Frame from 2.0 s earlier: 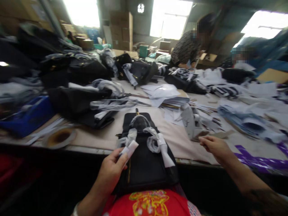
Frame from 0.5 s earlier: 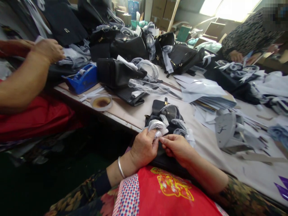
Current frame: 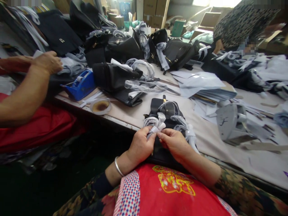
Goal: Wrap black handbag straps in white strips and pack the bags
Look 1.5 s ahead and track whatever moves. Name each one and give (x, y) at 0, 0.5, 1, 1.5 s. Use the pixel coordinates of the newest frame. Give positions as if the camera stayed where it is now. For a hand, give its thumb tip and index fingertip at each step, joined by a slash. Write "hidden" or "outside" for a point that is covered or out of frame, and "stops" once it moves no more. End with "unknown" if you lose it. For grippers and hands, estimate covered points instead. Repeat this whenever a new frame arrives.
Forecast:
black handbag: (167, 132) (167, 132) (167, 132) (166, 138)
right hand: (156, 132)/(160, 138) (155, 130)/(159, 137) (159, 134)/(159, 138) (199, 149)/(196, 147)

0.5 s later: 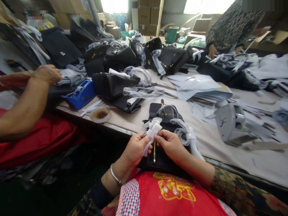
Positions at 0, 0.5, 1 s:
right hand: (154, 136)/(158, 142) (158, 140)/(159, 144) (200, 153)/(197, 150)

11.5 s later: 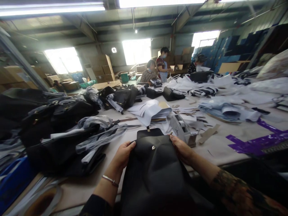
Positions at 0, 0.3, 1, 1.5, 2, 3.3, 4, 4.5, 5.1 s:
black handbag: (155, 171) (153, 170) (156, 182) (162, 186) (162, 189) (161, 183) (161, 184) (162, 178) (161, 178)
left hand: (137, 143)/(138, 145) (135, 148)/(136, 146) (132, 141)/(129, 151) (174, 146)/(163, 140) (172, 150)/(165, 139) (164, 149)/(161, 151) (163, 148)/(166, 147) (166, 145)/(166, 145) (166, 143)/(163, 144)

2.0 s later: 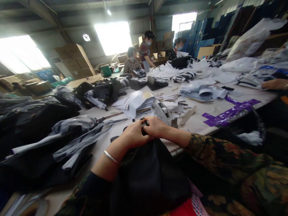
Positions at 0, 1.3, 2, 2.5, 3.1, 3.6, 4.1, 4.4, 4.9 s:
black handbag: (146, 173) (144, 169) (145, 169) (148, 163) (148, 163) (147, 169) (142, 164) stops
left hand: (153, 137)/(147, 128) (145, 138)/(144, 140) (146, 137)/(149, 135) (150, 133)/(151, 133) (151, 131)/(149, 133) (149, 131)/(147, 129) (117, 149)/(121, 139) (124, 143)/(124, 141) (123, 143)/(124, 141)
right hand: (143, 128)/(143, 124) (177, 169)/(176, 172) (178, 168)/(178, 171) (174, 169)/(180, 170) (176, 163)/(181, 165) (148, 160)/(140, 139) (148, 162)/(142, 146) unknown

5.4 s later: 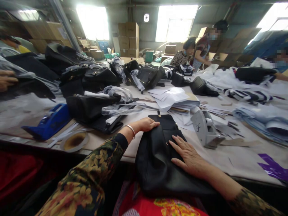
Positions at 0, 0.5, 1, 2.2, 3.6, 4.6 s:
black handbag: (166, 157) (165, 156) (168, 155) (170, 158) (165, 150) (168, 149)
left hand: (159, 122)/(152, 129) (156, 128)/(151, 131) (152, 155)/(143, 149) (151, 151)/(145, 153) (182, 147)/(181, 136) (175, 124)/(176, 128)

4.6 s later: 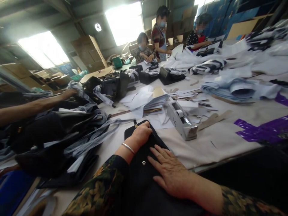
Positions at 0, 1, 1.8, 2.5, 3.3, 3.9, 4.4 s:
black handbag: (148, 171) (145, 168) (143, 169) (143, 158) (139, 154) (140, 145) (136, 144)
white paper sheet: (140, 99) (140, 99) (140, 99) (140, 99) (135, 102) (136, 101) (139, 100)
left hand: (150, 134)/(153, 137) (153, 141)/(157, 139) (161, 138)/(157, 139) (165, 154)/(165, 145) (159, 165)/(158, 145) (156, 151)/(161, 145) (147, 138)/(149, 136)
right hand: (154, 179)/(148, 158) (158, 178)/(147, 161) (159, 177)/(148, 160) (161, 181)/(147, 161) (132, 102)/(133, 99) (135, 103)/(138, 100) (134, 108)/(136, 110)

